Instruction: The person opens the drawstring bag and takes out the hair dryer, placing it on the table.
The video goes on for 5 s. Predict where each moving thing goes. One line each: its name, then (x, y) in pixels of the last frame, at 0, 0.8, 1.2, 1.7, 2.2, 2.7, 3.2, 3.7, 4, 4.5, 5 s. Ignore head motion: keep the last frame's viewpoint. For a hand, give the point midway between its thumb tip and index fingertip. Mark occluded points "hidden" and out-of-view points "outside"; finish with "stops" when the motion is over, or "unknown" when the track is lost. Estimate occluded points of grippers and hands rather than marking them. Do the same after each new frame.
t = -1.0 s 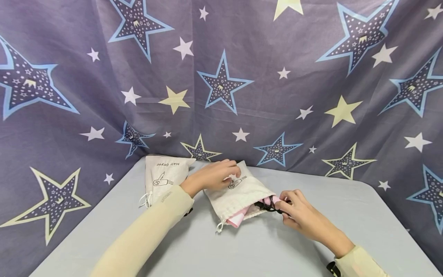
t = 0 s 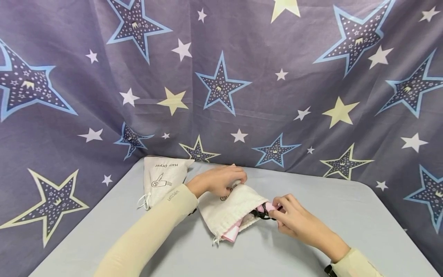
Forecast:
beige drawstring bag: (232, 205) (228, 207) (222, 204) (223, 205) (222, 205) (220, 205) (219, 204) stops
left hand: (229, 185) (226, 183) (220, 179) (227, 184) (226, 185) (221, 183) (225, 185) (231, 186) (230, 185) (227, 183) (223, 181)
right hand: (271, 217) (270, 218) (272, 218) (271, 218) (271, 219) (272, 219) (274, 218) (273, 219) (275, 218) (276, 217) (282, 216)

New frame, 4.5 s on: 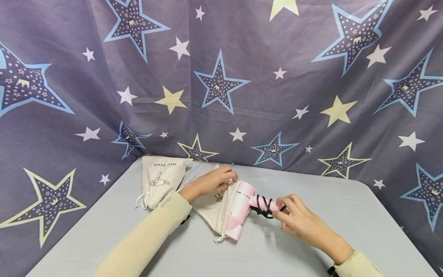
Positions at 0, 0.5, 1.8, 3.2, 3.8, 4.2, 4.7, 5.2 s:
pink hair dryer with wrapped cord: (248, 205) (253, 203) (260, 202) (273, 194) (292, 181) (309, 175) (330, 174) (342, 179)
beige drawstring bag: (215, 202) (216, 200) (215, 193) (218, 194) stops
left hand: (225, 182) (221, 180) (220, 224) (211, 216) (212, 219) (212, 219) (212, 219) (214, 223)
right hand: (274, 216) (280, 215) (286, 213) (300, 209) (315, 200) (325, 195) (339, 191) (347, 195)

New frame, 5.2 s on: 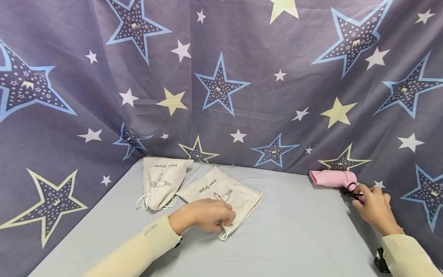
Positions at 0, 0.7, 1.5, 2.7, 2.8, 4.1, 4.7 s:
beige drawstring bag: (221, 195) (222, 195) (222, 195) (222, 195) (222, 195) (222, 196) (231, 196)
left hand: (215, 223) (216, 222) (217, 217) (219, 220) (219, 222) (222, 221) (232, 219)
right hand: (347, 196) (349, 204) (311, 191) (252, 190) (248, 191) (247, 194) (257, 193)

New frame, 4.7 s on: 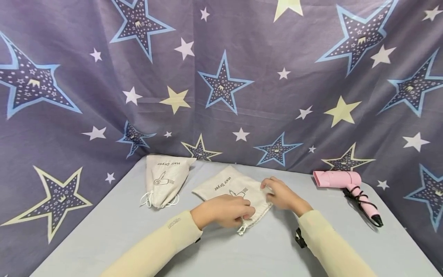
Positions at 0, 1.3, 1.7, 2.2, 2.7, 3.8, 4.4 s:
beige drawstring bag: (234, 195) (268, 193) (277, 194) (287, 195) (289, 195) stops
left hand: (235, 217) (266, 216) (280, 221) (289, 221) (289, 221) (212, 185) (182, 173)
right hand: (260, 192) (293, 191) (303, 193) (314, 195) stops

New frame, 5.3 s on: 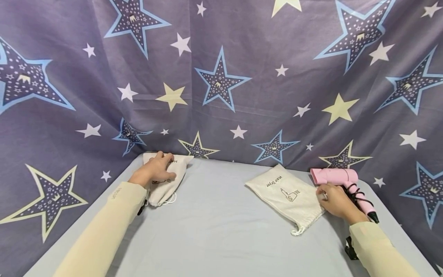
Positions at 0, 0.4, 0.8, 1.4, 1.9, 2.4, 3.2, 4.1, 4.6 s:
beige drawstring bag: (164, 177) (165, 177) (167, 178) (177, 180) (187, 183) (197, 186) (215, 190) (225, 195) (225, 195)
left hand: (170, 167) (172, 167) (176, 169) (187, 170) (196, 175) (206, 178) (224, 182) (233, 185) (230, 185)

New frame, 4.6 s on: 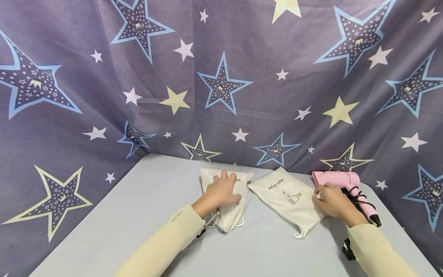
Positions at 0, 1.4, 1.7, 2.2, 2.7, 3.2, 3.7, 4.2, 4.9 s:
beige drawstring bag: (226, 196) (226, 197) (226, 197) (226, 197) (226, 197) (227, 195) (228, 191) (229, 190) (228, 185)
left hand: (232, 187) (214, 214) (214, 214) (214, 213) (216, 209) (219, 202) (221, 197) (219, 190) (224, 189)
right hand: (309, 196) (249, 200) (241, 202) (231, 205) (230, 206) (227, 208) (229, 210) (231, 199) (234, 194)

